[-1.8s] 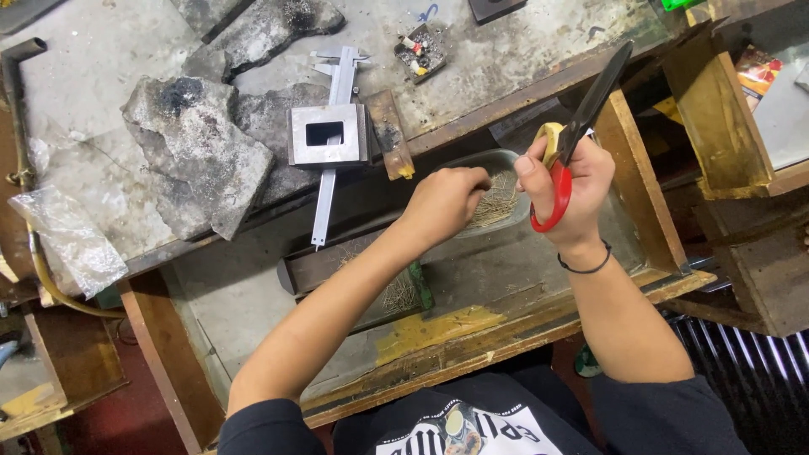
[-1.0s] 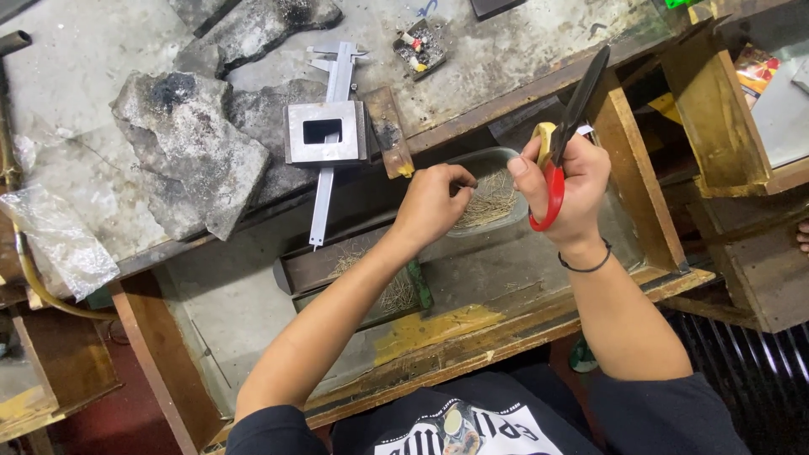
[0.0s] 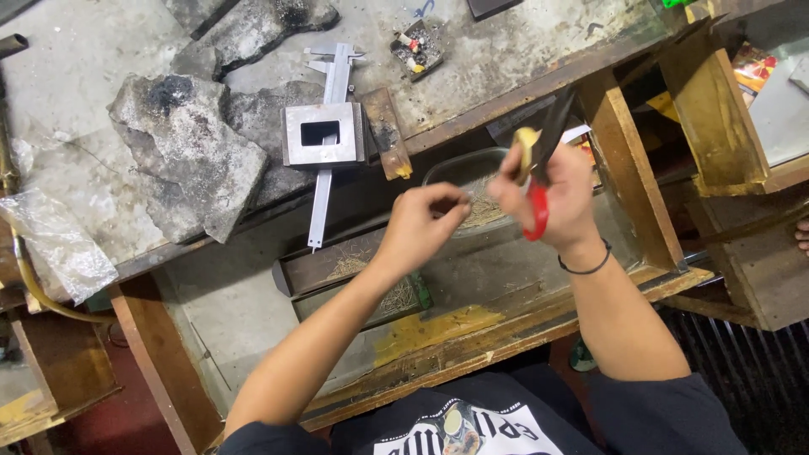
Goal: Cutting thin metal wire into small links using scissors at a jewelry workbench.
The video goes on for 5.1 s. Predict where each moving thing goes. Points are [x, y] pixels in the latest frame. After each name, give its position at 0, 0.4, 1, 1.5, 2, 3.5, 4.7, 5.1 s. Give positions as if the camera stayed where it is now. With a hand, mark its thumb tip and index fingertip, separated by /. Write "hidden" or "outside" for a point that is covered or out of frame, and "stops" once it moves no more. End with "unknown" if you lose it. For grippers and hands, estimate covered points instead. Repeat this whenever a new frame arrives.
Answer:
scissors with red and yellow handles: [541, 167] [424, 299] [375, 315] [354, 315] [358, 295] [372, 214] [399, 216] [399, 216]
small bunch of thin wires: [465, 200] [380, 268] [336, 282] [323, 279] [329, 273] [324, 268] [320, 254] [319, 254]
left hand: [467, 206]/[471, 198] [383, 273]/[384, 267] [335, 289]/[341, 277] [326, 286]/[331, 274] [327, 280]/[331, 270] [323, 275]/[325, 279] [320, 261]/[317, 267] [321, 260]/[319, 266]
right hand: [484, 187]/[502, 175] [386, 299]/[408, 281] [337, 298]/[350, 298] [324, 294]/[335, 295] [328, 297]/[341, 287] [338, 246]/[354, 236] [370, 241]/[384, 233] [369, 242]/[384, 234]

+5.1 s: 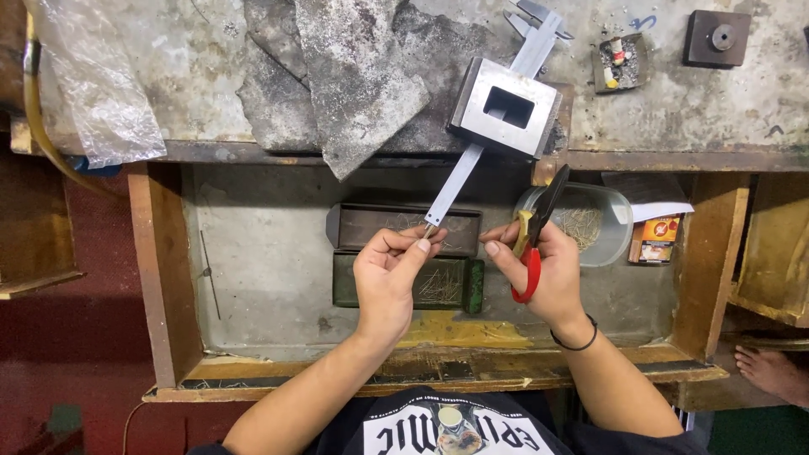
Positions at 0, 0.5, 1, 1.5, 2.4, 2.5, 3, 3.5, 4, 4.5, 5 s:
scissors with red and yellow handles: [533, 233] [537, 233] [524, 256] [506, 277] [495, 266] [494, 266] [492, 263] [492, 264] [488, 279] [483, 294] [477, 296]
small bunch of thin wires: [427, 234] [428, 234] [429, 235] [428, 234] [427, 234] [427, 234] [426, 234] [425, 234] [428, 248] [427, 263] [423, 263]
left hand: [427, 241]/[420, 247] [426, 242]/[419, 247] [428, 241]/[423, 245] [428, 242]/[424, 244] [426, 243]/[420, 245] [426, 242]/[419, 245] [427, 242]/[420, 246] [427, 243]/[421, 246] [428, 256]/[419, 261] [426, 268]/[416, 276] [422, 268]/[412, 275]
right hand: [486, 243]/[503, 241] [490, 243]/[507, 241] [495, 279]/[507, 265] [503, 306]/[516, 301] [486, 293]/[505, 288] [486, 294]/[505, 287] [482, 288]/[501, 282] [480, 289]/[502, 286] [474, 306]/[501, 305] [478, 317]/[501, 317] [472, 319]/[493, 318]

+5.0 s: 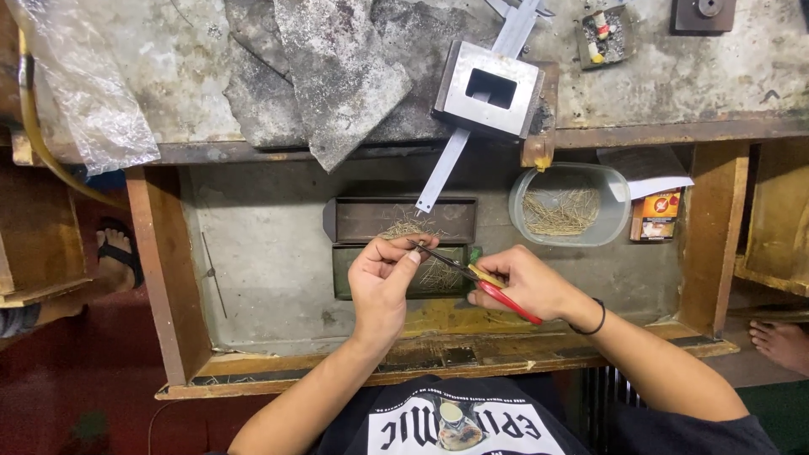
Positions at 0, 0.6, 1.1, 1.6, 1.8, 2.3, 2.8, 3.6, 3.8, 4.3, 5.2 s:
scissors with red and yellow handles: [475, 278] [473, 277] [470, 274] [465, 268] [463, 269] [472, 263] [498, 261] [579, 276] [795, 225] [808, 205] outside
left hand: [418, 252]/[408, 260] [418, 251]/[409, 258] [417, 249]/[408, 257] [413, 243]/[408, 247] [408, 245]/[403, 250] [420, 249]/[417, 248] [427, 250]/[426, 247] [488, 278]/[494, 264] [548, 237]/[555, 239] [530, 210]/[533, 214] [557, 201]/[571, 204]
right hand: [471, 301]/[492, 299] [469, 300]/[493, 297] [467, 300]/[491, 298] [459, 289]/[486, 290] [462, 291]/[486, 294] [470, 283]/[497, 291] [493, 282]/[521, 291] [563, 299]/[578, 286] [730, 234]/[710, 229] [758, 201]/[726, 215] [768, 200]/[742, 209]

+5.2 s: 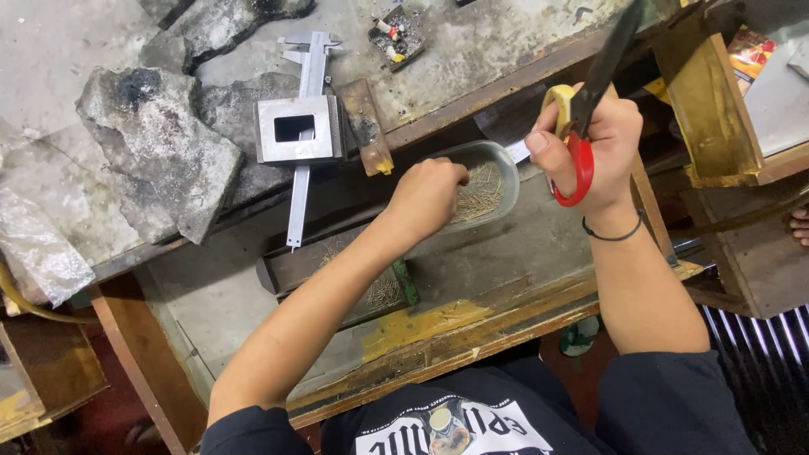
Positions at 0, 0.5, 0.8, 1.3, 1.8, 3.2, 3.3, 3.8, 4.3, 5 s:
scissors with red and yellow handles: [582, 116] [506, 165] [479, 187] [443, 276] [415, 293] [327, 225] [325, 225] [324, 229] [329, 228] [372, 207]
small bunch of thin wires: hidden [460, 200] [439, 219] [408, 245] [375, 261] [308, 273] [307, 272] [302, 273] [299, 269] [303, 254]
left hand: [442, 187]/[463, 184] [456, 207]/[461, 192] [441, 224]/[447, 210] [408, 248]/[414, 235] [375, 265]/[381, 256] [309, 279]/[310, 278] [310, 277]/[310, 278] [308, 279]/[308, 282] [309, 275]/[309, 277] [308, 260]/[303, 267]
right hand: [527, 130]/[536, 142] [473, 207]/[483, 189] [441, 213]/[458, 200] [402, 267]/[424, 261] [375, 275]/[391, 278] [306, 263]/[315, 249] [304, 265]/[313, 249] [303, 272]/[315, 254] [302, 267]/[315, 252] [343, 235]/[358, 226]

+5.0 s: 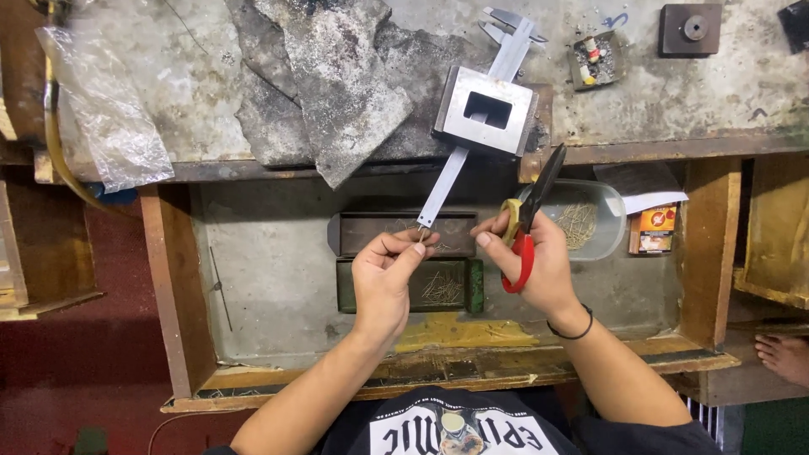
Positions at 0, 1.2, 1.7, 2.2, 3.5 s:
scissors with red and yellow handles: [526, 220] [525, 220] [526, 220] [516, 231] [505, 267]
right hand: [480, 236]/[498, 231] [479, 238]/[495, 232] [479, 238]/[497, 232] [489, 250]/[498, 231] [502, 292]/[516, 285]

